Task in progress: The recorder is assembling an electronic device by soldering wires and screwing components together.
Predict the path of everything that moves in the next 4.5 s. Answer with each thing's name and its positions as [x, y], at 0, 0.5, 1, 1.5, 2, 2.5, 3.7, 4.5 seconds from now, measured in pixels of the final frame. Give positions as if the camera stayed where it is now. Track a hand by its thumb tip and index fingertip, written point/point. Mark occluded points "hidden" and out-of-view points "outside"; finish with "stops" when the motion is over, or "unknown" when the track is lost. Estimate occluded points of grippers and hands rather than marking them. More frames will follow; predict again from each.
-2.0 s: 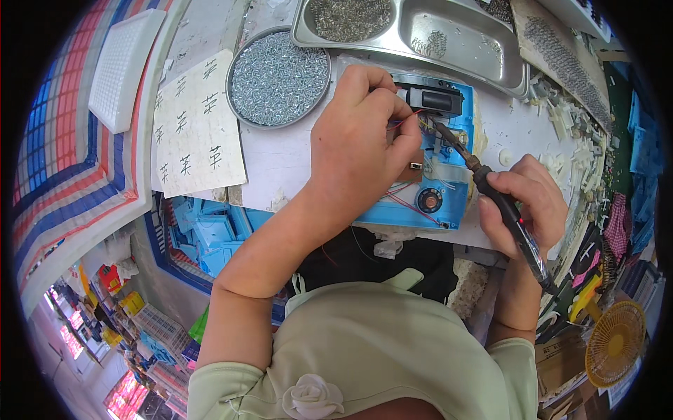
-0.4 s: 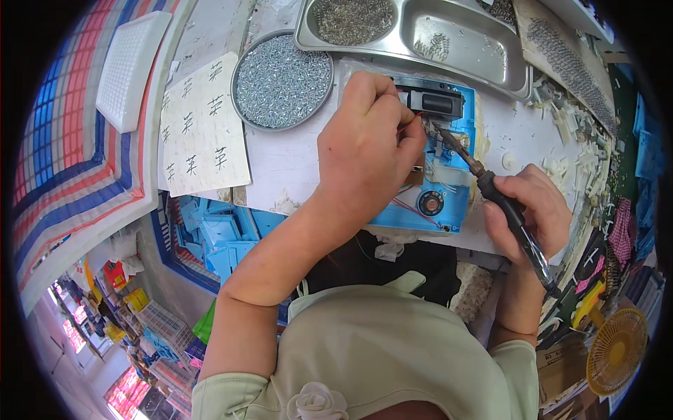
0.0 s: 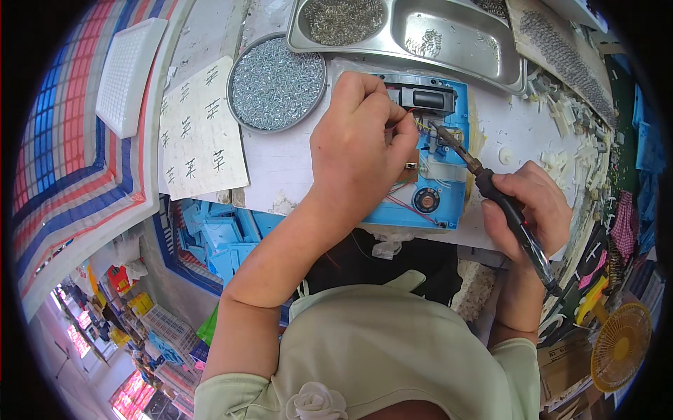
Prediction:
black soldering iron: [501, 199] [509, 201] [545, 204] [485, 147] [523, 262] [503, 257] [529, 268] [518, 258]
left hand: [403, 119]/[396, 119] [402, 123]/[393, 119] [423, 182]/[439, 176] [426, 165]/[423, 156] [420, 184]/[428, 179] [417, 186]/[427, 181] [417, 192]/[428, 188] [416, 194]/[429, 186]
right hand: [479, 199]/[499, 175] [482, 199]/[502, 175] [525, 211]/[549, 184] [447, 159]/[466, 109] [507, 259]/[514, 241] [489, 251]/[492, 235] [512, 260]/[521, 243] [491, 259]/[497, 242]

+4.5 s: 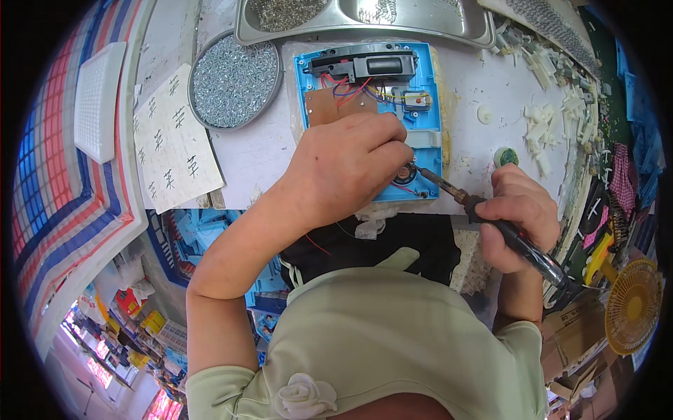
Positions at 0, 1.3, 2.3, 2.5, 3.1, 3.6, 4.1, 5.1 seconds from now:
black soldering iron: [494, 220] [497, 230] [614, 271] [616, 317] [621, 269] [619, 224] stops
right hand: [482, 226]/[486, 207] [486, 230]/[492, 216] [620, 274]/[624, 264] [620, 319]/[624, 313] [550, 240]/[564, 224] [404, 182]/[420, 175] [440, 133]/[457, 124] [438, 102]/[448, 106]

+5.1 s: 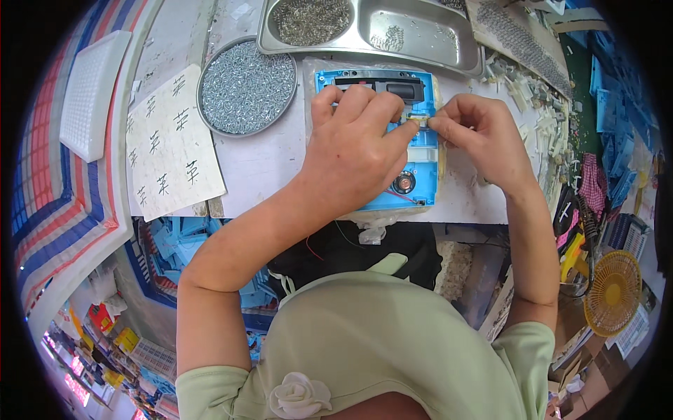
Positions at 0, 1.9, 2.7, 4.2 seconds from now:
left hand: [397, 145]/[415, 125] [393, 149]/[417, 120] [383, 156]/[412, 120] [387, 163]/[418, 128]
right hand: [433, 123]/[439, 126] [434, 127]/[434, 122] [424, 134]/[430, 126] [427, 143]/[431, 130]

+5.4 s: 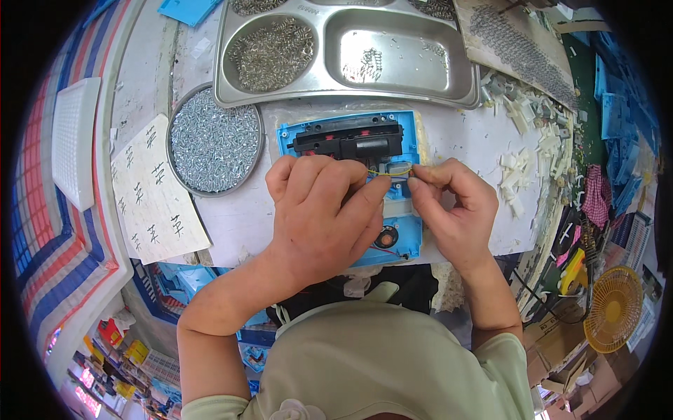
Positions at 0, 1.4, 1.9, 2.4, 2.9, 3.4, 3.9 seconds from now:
blue device housing with circuit board and wires: [352, 187] [352, 187] [353, 192] [354, 189] [345, 217] [561, 175] [365, 199]
left hand: [364, 203]/[386, 183] [311, 209]/[310, 178] [302, 196]/[278, 141] [304, 212]/[284, 173] [304, 258]/[261, 175] [569, 293]/[644, 175] [324, 273]/[303, 135]
right hand: [409, 186]/[416, 171] [432, 203]/[440, 179] [417, 228]/[429, 192] [421, 220]/[421, 191] [414, 250]/[415, 195] [470, 227]/[540, 165] [386, 243]/[416, 175]

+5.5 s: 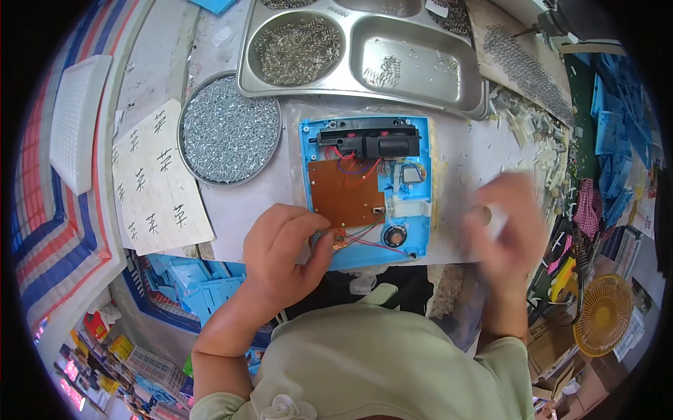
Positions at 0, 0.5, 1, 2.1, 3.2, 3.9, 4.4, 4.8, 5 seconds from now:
blue device housing with circuit board and wires: [366, 191] [366, 191] [366, 191] [366, 191] [366, 191] [368, 189] [377, 188] [356, 205] [338, 191]
gray electric screwdriver: [576, 21] [570, 80] [558, 157] [553, 183] hidden hidden hidden hidden hidden
left hand: [327, 233]/[327, 219] [340, 228]/[349, 212] [341, 233]/[350, 225] [343, 235]/[352, 222] [295, 220]/[280, 222] [314, 219]/[295, 234] [318, 226]/[302, 224] [338, 248]/[309, 187] [321, 250]/[262, 177]
right hand: [476, 211]/[493, 186] [594, 45]/[562, 4] [468, 137]/[502, 86] [472, 163]/[517, 110] [526, 187]/[589, 151] [432, 219]/[438, 178] [437, 230]/[442, 194] [405, 251]/[419, 227] [399, 262]/[432, 242]

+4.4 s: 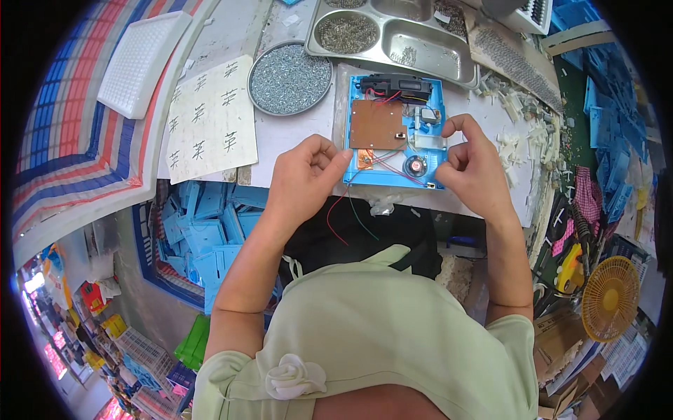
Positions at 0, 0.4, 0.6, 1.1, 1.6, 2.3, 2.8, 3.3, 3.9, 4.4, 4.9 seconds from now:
blue device housing with circuit board and wires: [395, 130] [380, 138] [368, 119] [402, 83] [560, 125] [379, 116] [385, 138] [388, 131] stops
blue plastic back cover: hidden hidden hidden hidden hidden hidden hidden hidden hidden [599, 116] [529, 85]
left hand: [348, 155]/[334, 160] [364, 160]/[343, 131] [352, 156]/[315, 104] [375, 127]/[356, 51] [549, 184]/[583, 165] [351, 159]/[314, 88] [372, 186]/[328, 128] [358, 195]/[330, 134] [338, 203]/[339, 162] [335, 206]/[343, 193] [423, 101]/[430, 99]
right hand: [443, 168]/[445, 139] [417, 182]/[427, 157] [412, 181]/[437, 157] [407, 147]/[454, 96] [476, 128]/[520, 99] [394, 170]/[444, 114] [409, 178]/[424, 125] [417, 176]/[428, 126] [549, 151]/[554, 138] [586, 132]/[591, 133] [542, 133]/[547, 110]

